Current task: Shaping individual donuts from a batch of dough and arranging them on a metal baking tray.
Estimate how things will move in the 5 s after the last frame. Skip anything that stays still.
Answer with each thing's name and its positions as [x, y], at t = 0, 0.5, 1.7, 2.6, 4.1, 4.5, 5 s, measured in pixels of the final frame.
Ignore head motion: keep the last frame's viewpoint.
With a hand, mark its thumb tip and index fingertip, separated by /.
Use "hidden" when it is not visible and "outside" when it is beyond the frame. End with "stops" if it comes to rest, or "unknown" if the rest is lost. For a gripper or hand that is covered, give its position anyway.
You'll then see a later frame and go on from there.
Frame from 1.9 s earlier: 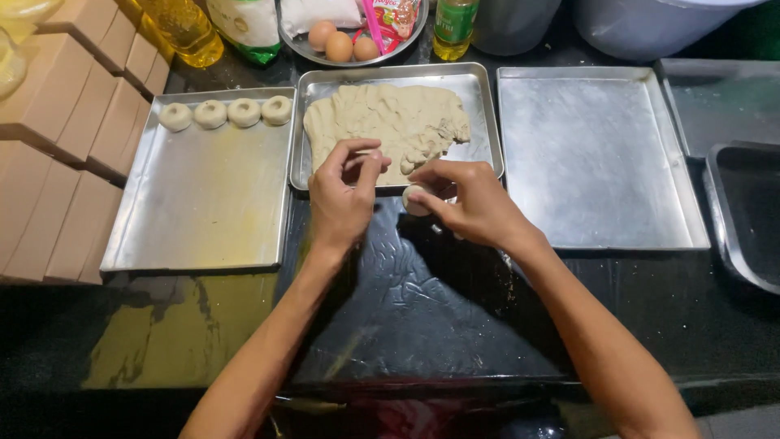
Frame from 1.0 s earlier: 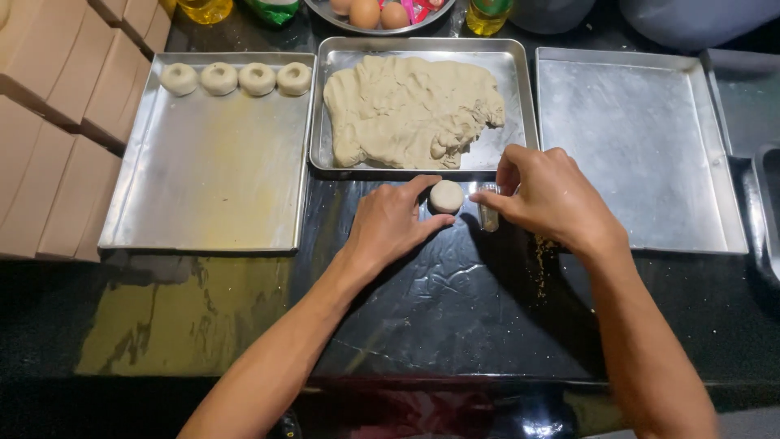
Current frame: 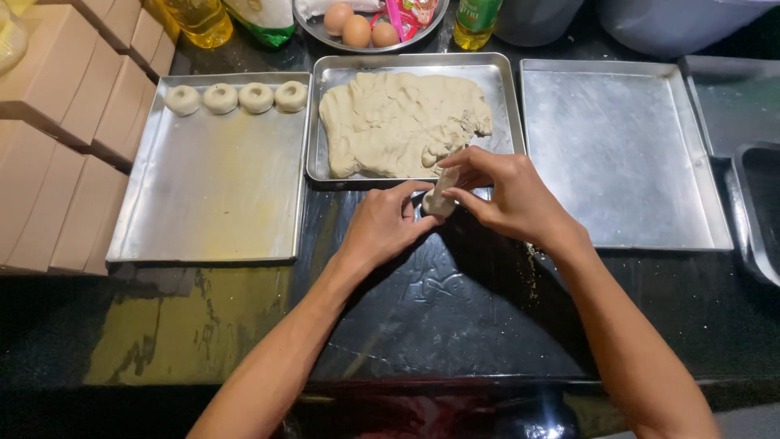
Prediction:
left hand: [436, 222]/[432, 189] [438, 220]/[432, 189] [433, 220]/[429, 190] [439, 189]/[436, 188] [429, 198]/[430, 186] [436, 219]/[431, 185] [437, 216]/[430, 185]
right hand: [454, 194]/[443, 166] [453, 198]/[447, 173] [452, 201]/[438, 176] [446, 201]/[438, 184] [440, 196]/[435, 179] [444, 202]/[426, 185] [442, 200]/[431, 180]

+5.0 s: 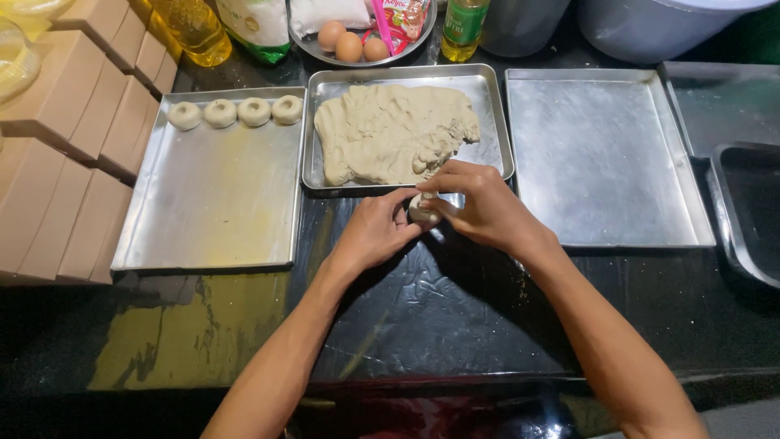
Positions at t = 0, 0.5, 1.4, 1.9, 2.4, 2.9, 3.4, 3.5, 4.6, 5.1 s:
small clear plastic hole cutter: [428, 200] [429, 198] [428, 200] [428, 201] [426, 205] [429, 202] [432, 201] [431, 201] [452, 221] [462, 229]
left hand: [427, 224]/[420, 194] [428, 224]/[422, 195] [424, 227]/[422, 190] [425, 227]/[421, 195] [426, 226]/[417, 203] [426, 227]/[422, 193] [430, 227]/[423, 195] [427, 228]/[423, 195] [437, 233]/[428, 216] [439, 234]/[423, 219]
right hand: [430, 208]/[418, 188] [425, 203]/[430, 191] [423, 213]/[416, 195] [422, 207]/[423, 191] [439, 215]/[410, 194] [419, 214]/[426, 197] [433, 211]/[421, 192] [431, 212]/[415, 191] [446, 198]/[454, 194] [443, 204]/[451, 201]

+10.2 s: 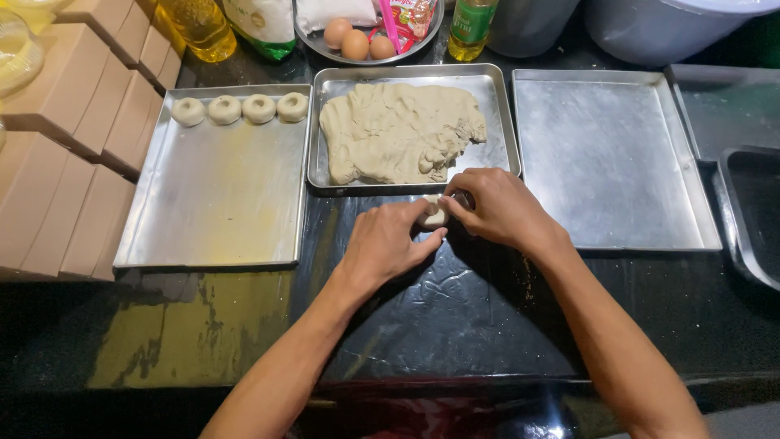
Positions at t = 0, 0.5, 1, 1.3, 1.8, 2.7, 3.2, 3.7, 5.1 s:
small dough donut: [433, 211] [433, 211] [430, 211] [429, 209] [412, 205] [404, 207] [403, 205] [405, 209] [408, 200]
left hand: [444, 230]/[431, 213] [427, 200]/[420, 195] [419, 189]/[411, 191] [417, 186]/[410, 191] [378, 167]/[426, 200] [386, 171]/[419, 174] [384, 169]/[417, 176] [384, 169]/[423, 184] [376, 163]/[420, 171]
right hand: [446, 203]/[450, 198] [443, 194]/[448, 188] [430, 229]/[443, 213] [428, 230]/[443, 220] [416, 218]/[426, 206] [408, 234]/[411, 217] [404, 230]/[411, 210] [419, 236]/[400, 178] [421, 218]/[419, 200]

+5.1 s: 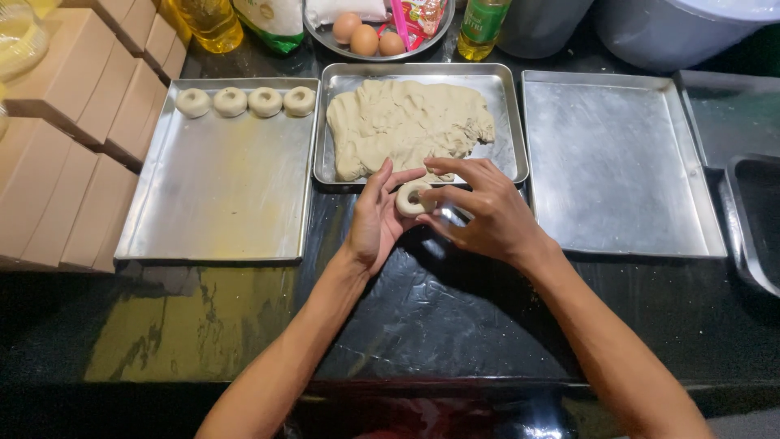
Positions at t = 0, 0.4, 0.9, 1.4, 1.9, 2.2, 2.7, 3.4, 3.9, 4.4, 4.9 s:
small dough donut: [414, 199] [414, 200] [415, 202] [416, 203] [424, 200] [430, 188] [435, 182] [326, 167] [231, 133] [195, 121] [196, 127]
left hand: [383, 161]/[426, 170] [380, 161]/[424, 169] [383, 162]/[423, 169] [385, 163]/[424, 169] [395, 169]/[418, 169] [414, 183]/[415, 160] [414, 186]/[404, 155] [200, 171]/[205, 170] [257, 181]/[252, 185] [242, 180]/[237, 186] [250, 179]/[243, 186]
right hand: [427, 218]/[426, 200] [427, 218]/[424, 195] [429, 202]/[427, 183] [432, 198]/[427, 184] [431, 197]/[431, 182] [439, 188]/[437, 168] [440, 180]/[437, 168] [328, 160]/[325, 145] [226, 120]/[232, 117] [190, 109]/[206, 104] [192, 113]/[207, 111]

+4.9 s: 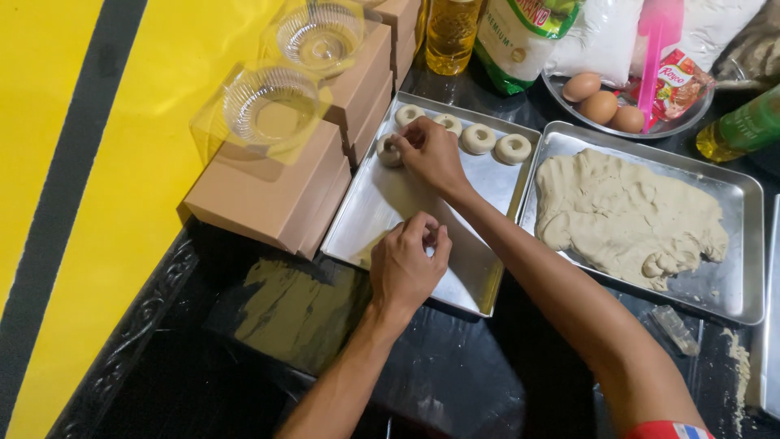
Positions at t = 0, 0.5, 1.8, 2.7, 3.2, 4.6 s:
left hand: [445, 230]/[434, 232] [446, 232]/[436, 235] [443, 233]/[432, 235] [443, 230]/[432, 236] [443, 231]/[432, 237] [490, 236]/[484, 237]
right hand: [394, 137]/[404, 137] [415, 147]/[410, 145] [408, 155]/[403, 145] [391, 164]/[393, 144] [414, 164]/[404, 137] [648, 246]/[641, 229]

